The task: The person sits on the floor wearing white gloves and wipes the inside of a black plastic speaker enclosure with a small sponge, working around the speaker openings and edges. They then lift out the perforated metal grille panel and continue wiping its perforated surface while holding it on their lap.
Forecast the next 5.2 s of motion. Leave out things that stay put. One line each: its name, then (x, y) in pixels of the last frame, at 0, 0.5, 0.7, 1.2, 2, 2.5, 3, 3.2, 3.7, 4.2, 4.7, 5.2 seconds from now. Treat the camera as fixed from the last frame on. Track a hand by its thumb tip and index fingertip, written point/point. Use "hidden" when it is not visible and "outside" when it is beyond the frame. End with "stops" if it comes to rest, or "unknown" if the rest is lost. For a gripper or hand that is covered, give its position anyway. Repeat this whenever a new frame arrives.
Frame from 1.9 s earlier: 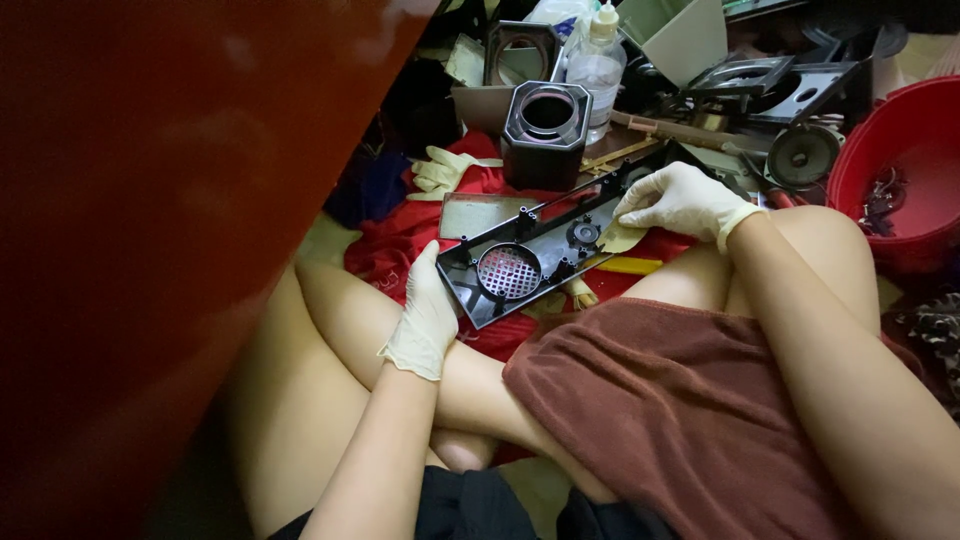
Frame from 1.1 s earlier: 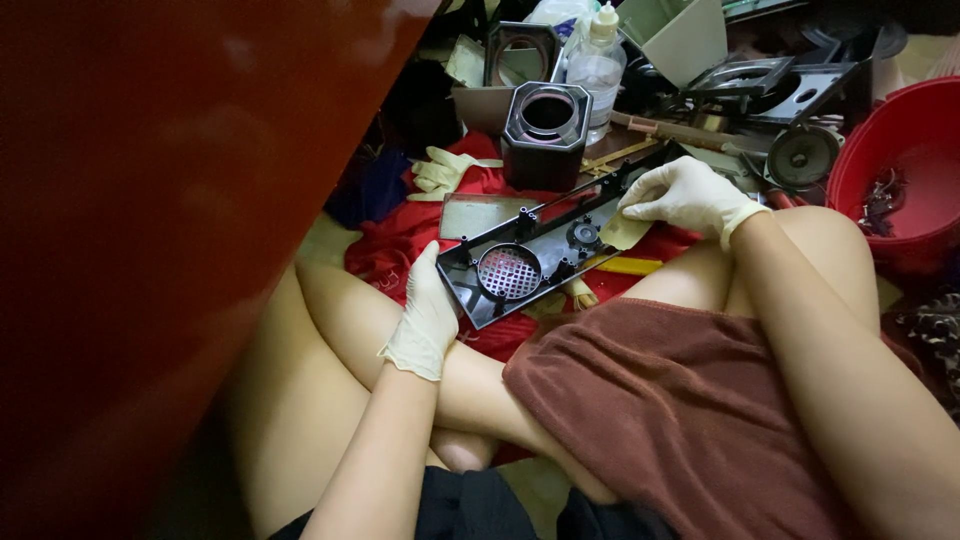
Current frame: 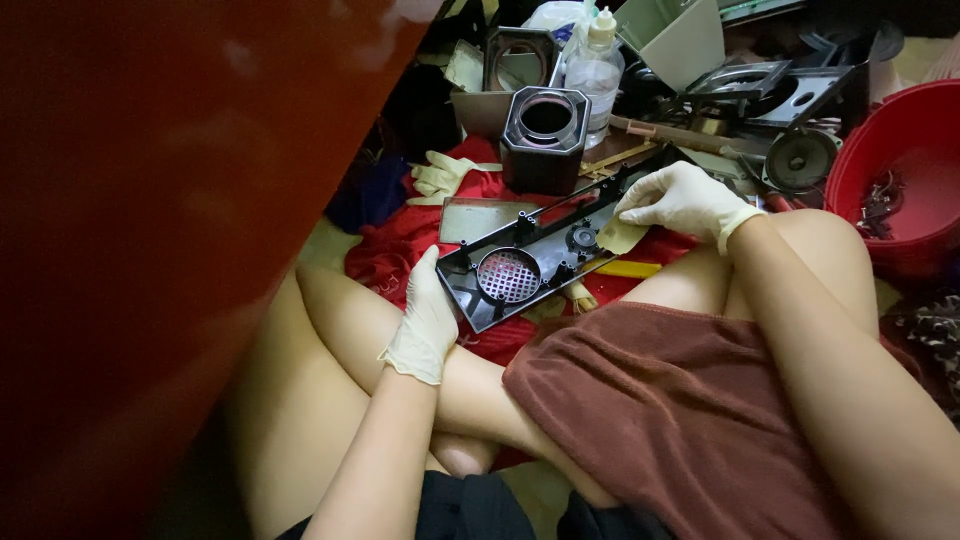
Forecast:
small thin yellowish sponge: (621, 235) (618, 237) (625, 232) (616, 237) (642, 216) (644, 221) (641, 220) (638, 230) (644, 214) (637, 231) (628, 235) (634, 229)
right hand: (622, 223)/(618, 212) (618, 224)/(616, 215) (629, 220)/(628, 209) (618, 225)/(615, 215) (646, 208)/(643, 197) (650, 215)/(646, 194) (640, 208)/(643, 197) (641, 220)/(643, 211) (654, 203)/(654, 192) (639, 221)/(641, 211) (627, 222)/(629, 212) (629, 215)/(632, 207)

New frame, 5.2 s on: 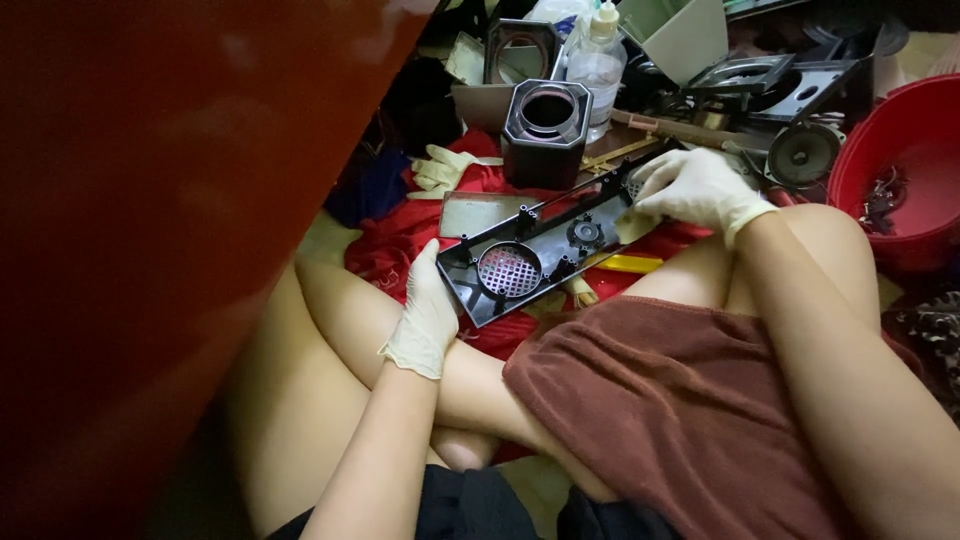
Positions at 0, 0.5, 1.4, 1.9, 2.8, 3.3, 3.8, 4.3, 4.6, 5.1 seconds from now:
small thin yellowish sponge: (636, 224) (644, 219) (642, 227) (654, 201) (677, 185) (667, 189) (661, 189) (656, 192) (659, 187) (658, 182)
right hand: (631, 209)/(634, 201) (640, 204)/(646, 199) (635, 217)/(646, 210) (659, 194)/(668, 188) (696, 186)/(698, 172) (677, 193)/(684, 175) (668, 189)/(676, 168) (669, 193)/(676, 171) (667, 189)/(666, 166) (671, 181)/(669, 178)

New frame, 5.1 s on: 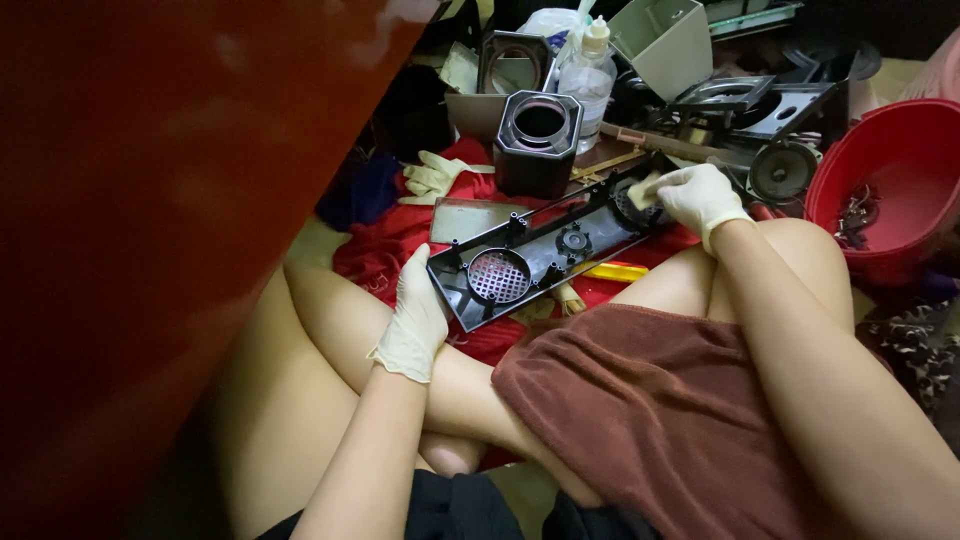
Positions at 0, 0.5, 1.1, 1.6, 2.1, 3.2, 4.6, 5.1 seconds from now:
small thin yellowish sponge: (642, 195) (641, 205) (638, 195) (630, 197) (634, 200) (626, 201) (666, 168) (662, 176)
right hand: (654, 195)/(652, 191) (653, 157)/(641, 204) (637, 164)/(648, 202) (632, 169)/(632, 212) (629, 179)/(650, 213) (623, 176)/(648, 213) (647, 203)/(657, 183) (656, 210)/(664, 192)

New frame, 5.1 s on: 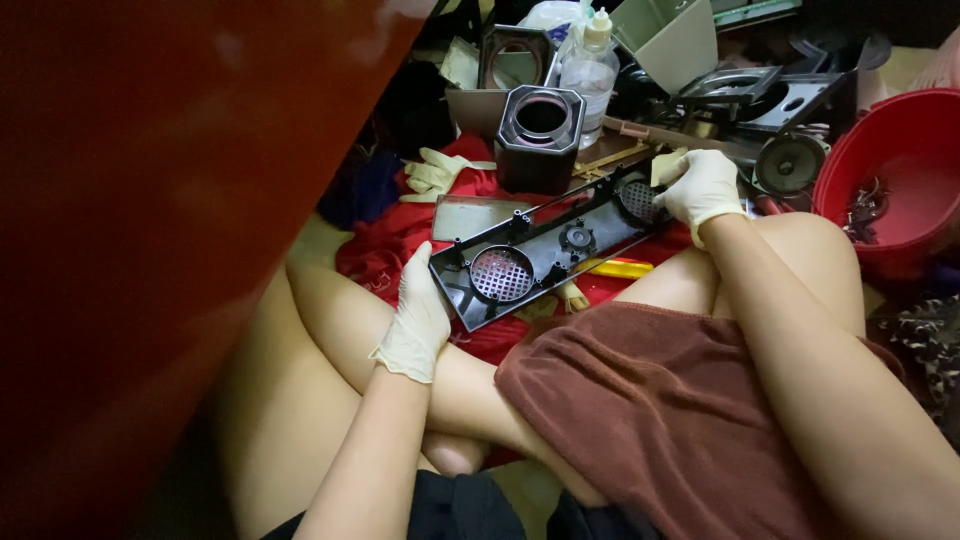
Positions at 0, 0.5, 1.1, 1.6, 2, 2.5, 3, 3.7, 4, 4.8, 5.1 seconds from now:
small thin yellowish sponge: (667, 168) (664, 160) (647, 189) (658, 192) (636, 197) (643, 195) hidden hidden hidden (537, 271) (484, 282)
left hand: (424, 240)/(450, 243) (421, 241)/(449, 243) (434, 222)/(429, 250) (428, 234)/(453, 238) (427, 227)/(444, 236) (428, 245)/(457, 237) (430, 246)/(459, 241) (428, 246)/(455, 239) (428, 247)/(454, 241) (439, 230)/(464, 234) (437, 236)/(457, 242)
right hand: (661, 204)/(669, 185) (655, 181)/(664, 169) (647, 193)/(657, 188) (660, 193)/(662, 191) (643, 210)/(646, 208) (648, 204)/(658, 206) (687, 187)/(684, 183) (672, 202)/(673, 198) (676, 195)/(679, 193) (536, 248)/(534, 246) (496, 302)/(502, 296)

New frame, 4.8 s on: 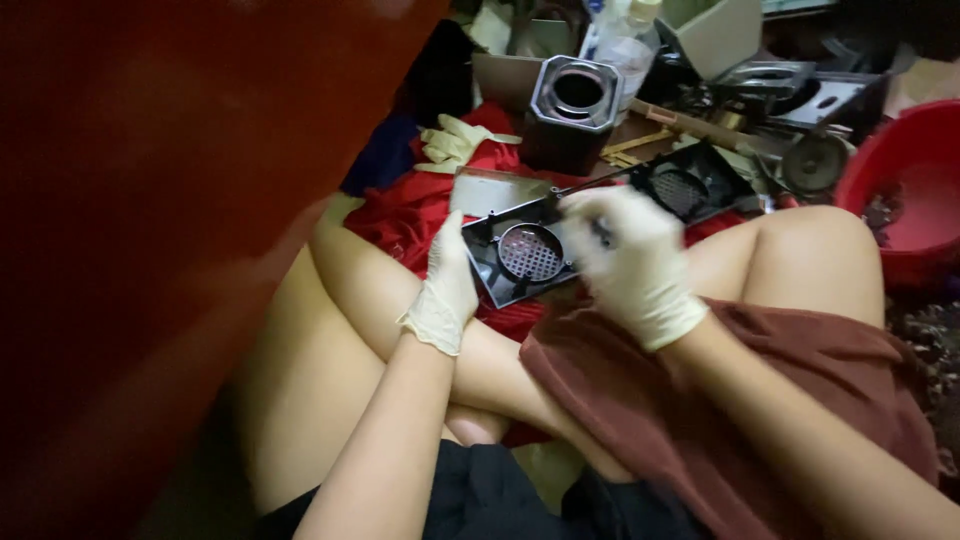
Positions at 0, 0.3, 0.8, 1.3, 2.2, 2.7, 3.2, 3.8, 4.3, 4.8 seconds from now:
small thin yellowish sponge: (569, 243) (511, 253) (506, 249) (508, 260) (511, 276) (519, 281) (525, 278) (523, 284) (523, 287) (523, 293)
right hand: (568, 220)/(568, 217) (521, 274)/(529, 267) (529, 278)/(526, 269) (528, 285)/(523, 273) (521, 303)/(524, 287) (506, 312)/(503, 259) (502, 311)/(501, 255) (506, 315)/(502, 266) stops

